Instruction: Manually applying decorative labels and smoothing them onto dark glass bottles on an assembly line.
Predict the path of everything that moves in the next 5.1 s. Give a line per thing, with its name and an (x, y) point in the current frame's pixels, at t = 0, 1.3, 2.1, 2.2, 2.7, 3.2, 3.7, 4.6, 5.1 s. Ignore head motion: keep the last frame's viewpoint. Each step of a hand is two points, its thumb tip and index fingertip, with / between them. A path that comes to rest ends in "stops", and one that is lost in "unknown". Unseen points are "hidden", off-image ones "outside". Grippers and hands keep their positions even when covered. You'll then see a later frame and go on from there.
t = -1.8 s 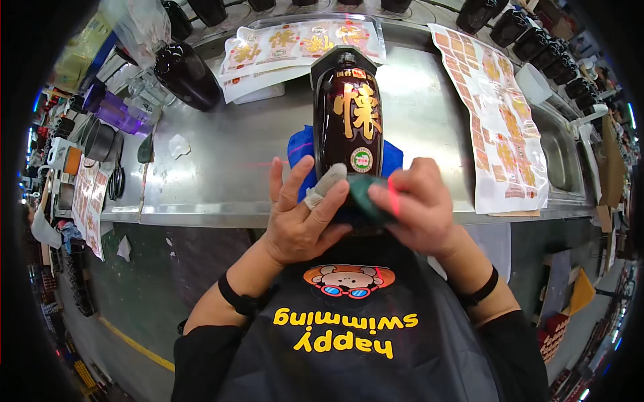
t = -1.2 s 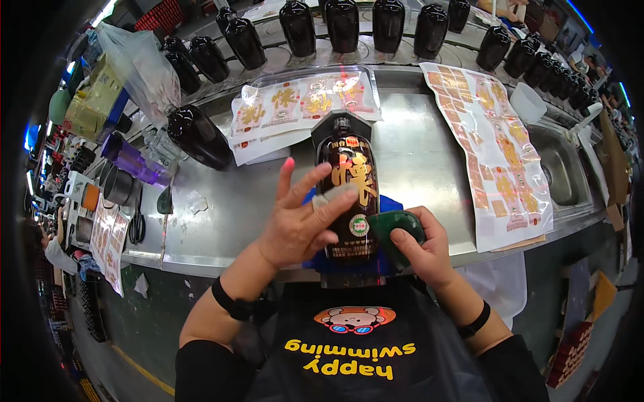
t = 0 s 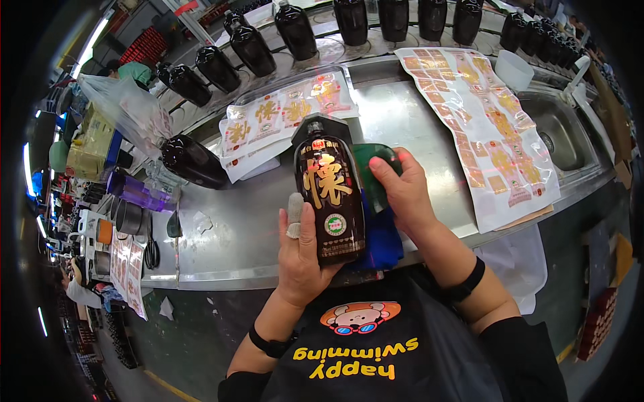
dark glass bottle: (329, 193) (330, 201) (334, 209) (333, 209) (336, 200) stops
small square gold label: hidden hidden (433, 44) (434, 48) (453, 97) (344, 184) (332, 181) stops
left hand: (352, 254)/(306, 203) (344, 257)/(304, 209) (344, 263)/(307, 213) (344, 262)/(304, 209) (352, 261)/(304, 201) (358, 256)/(304, 200) (342, 262)/(300, 197) (323, 178)/(303, 155) (317, 177)/(303, 156)
right hand: (363, 160)/(362, 158) (452, 71)/(438, 68) (432, 47)/(435, 47) (437, 51)/(440, 51) (461, 101)/(464, 97) (365, 186)/(367, 174) (348, 186)/(350, 174) (353, 207)/(339, 170) (350, 207)/(338, 170)

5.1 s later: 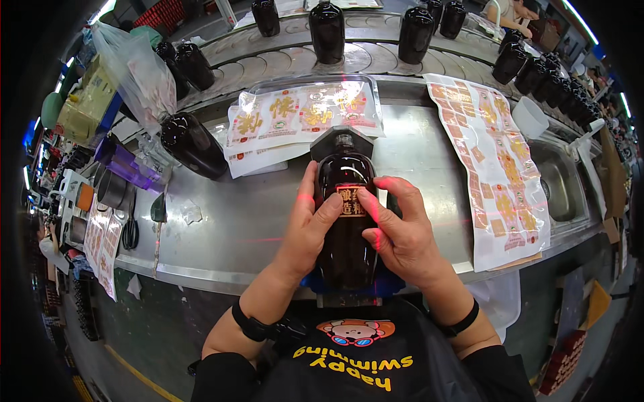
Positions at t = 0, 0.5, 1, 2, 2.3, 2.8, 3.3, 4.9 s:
dark glass bottle: (347, 216) (347, 217) (348, 217) (347, 217) (349, 217) (345, 216) (345, 216) (245, 293)
green squeegee: hidden hidden hidden (335, 231) (387, 185) (363, 248) (337, 137) hidden
left hand: (336, 195)/(318, 165) (340, 198)/(321, 166) (344, 197)/(321, 166) (316, 200)/(314, 169) (340, 214)/(319, 173) (328, 238)/(312, 175) (305, 225)/(298, 176) (230, 274)/(218, 254)
right hand: (363, 231)/(360, 192) (360, 235)/(359, 194) (363, 234)/(362, 194) (356, 228)/(350, 222) (378, 183)/(377, 171) (370, 247)/(369, 229) (336, 160)/(343, 147) unknown

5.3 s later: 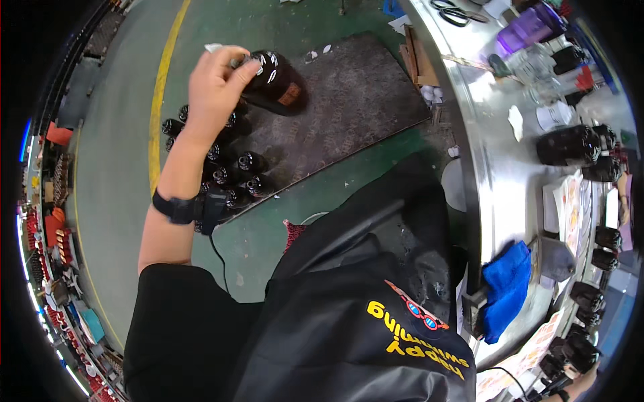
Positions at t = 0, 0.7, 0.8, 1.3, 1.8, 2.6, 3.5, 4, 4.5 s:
dark glass bottle: (272, 83) (240, 141) (242, 143) (236, 138) hidden hidden hidden hidden hidden
dark glass bottle: (581, 352) (571, 386) (572, 387) (566, 374) (530, 342) (527, 287) (524, 277) (517, 268) (521, 273)
left hand: (254, 61)/(247, 54) (238, 136)/(230, 137) (240, 139)/(232, 140) (270, 117)/(262, 107) (487, 323)/(540, 330) (486, 302)/(535, 261) (483, 292)/(537, 255) (475, 284)/(533, 246) (484, 287)/(533, 250)

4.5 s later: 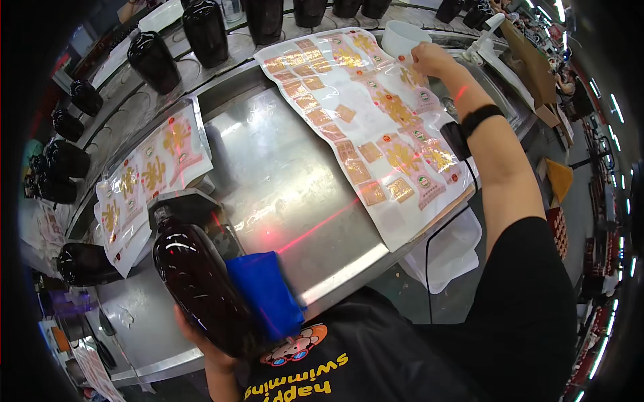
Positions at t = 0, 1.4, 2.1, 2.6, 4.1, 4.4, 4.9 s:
dark glass bottle: (203, 286) (217, 266) (212, 275) stops
large gold character label: (411, 80) (198, 316) (203, 274) (205, 275) (205, 278) stops
left hand: (241, 334)/(174, 303) (263, 324)/(177, 288) (234, 327)/(200, 293) (233, 325)/(197, 292) (198, 285)/(169, 245) (189, 296)/(166, 249) (203, 308)/(173, 260)
right hand: (413, 64)/(416, 60) (207, 335)/(219, 317) (198, 245)/(208, 232) (200, 247)/(208, 232) (216, 266)/(184, 233) (222, 267)/(192, 230) (231, 286)/(196, 247)

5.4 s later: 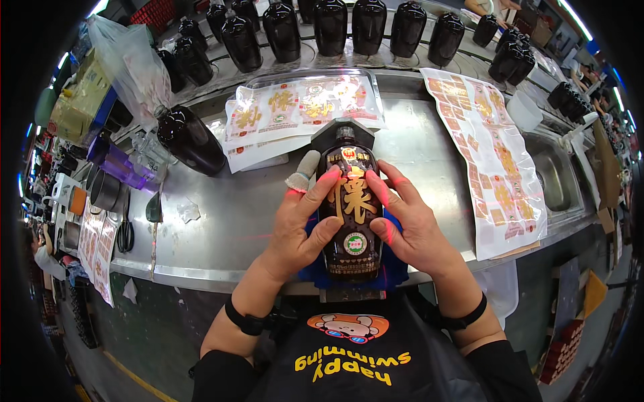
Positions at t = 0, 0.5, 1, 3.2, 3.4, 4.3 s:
green squeegee: hidden hidden hidden (363, 107) (354, 126) (391, 137)
left hand: (342, 223)/(336, 170) (343, 223)/(337, 166) (334, 201)/(326, 156) (358, 267)/(362, 198) (352, 265)/(358, 193) (346, 194)/(357, 155)
right hand: (368, 224)/(366, 175) (364, 203)/(363, 160) (373, 191)/(375, 149) (348, 132)/(341, 112) (348, 132)/(346, 117) (383, 123)/(382, 119)

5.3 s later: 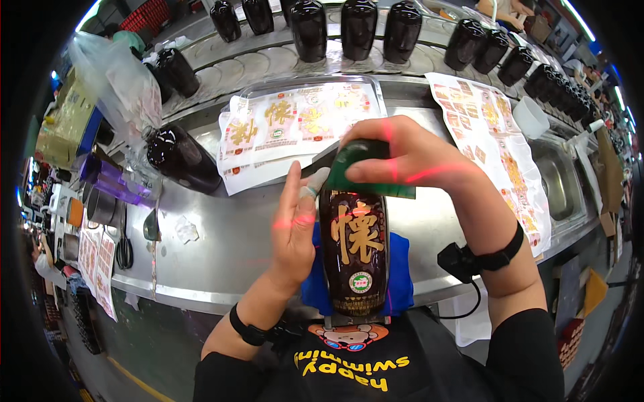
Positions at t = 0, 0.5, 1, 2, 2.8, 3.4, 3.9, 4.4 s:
green squeegee: (364, 169) (377, 176) (388, 177) (363, 283) (398, 273) (401, 235) (409, 220) (410, 225)
large gold character label: (357, 234) (357, 234) (357, 234) (354, 215) (355, 216) (359, 231) (360, 238) (360, 238)
left hand: (307, 199)/(299, 159) (337, 243)/(329, 180) (354, 234)/(359, 167) (353, 301)/(318, 244) (342, 286)/(313, 225) (370, 317)/(334, 234) (361, 281)/(378, 228) (359, 253)/(372, 211)
right hand: (351, 175)/(346, 155) (374, 162)/(371, 158) (389, 162)/(380, 161) (377, 311)/(372, 310) (394, 269)/(395, 264) (399, 220)/(396, 219) (419, 209)/(412, 205) (417, 210)/(410, 207)

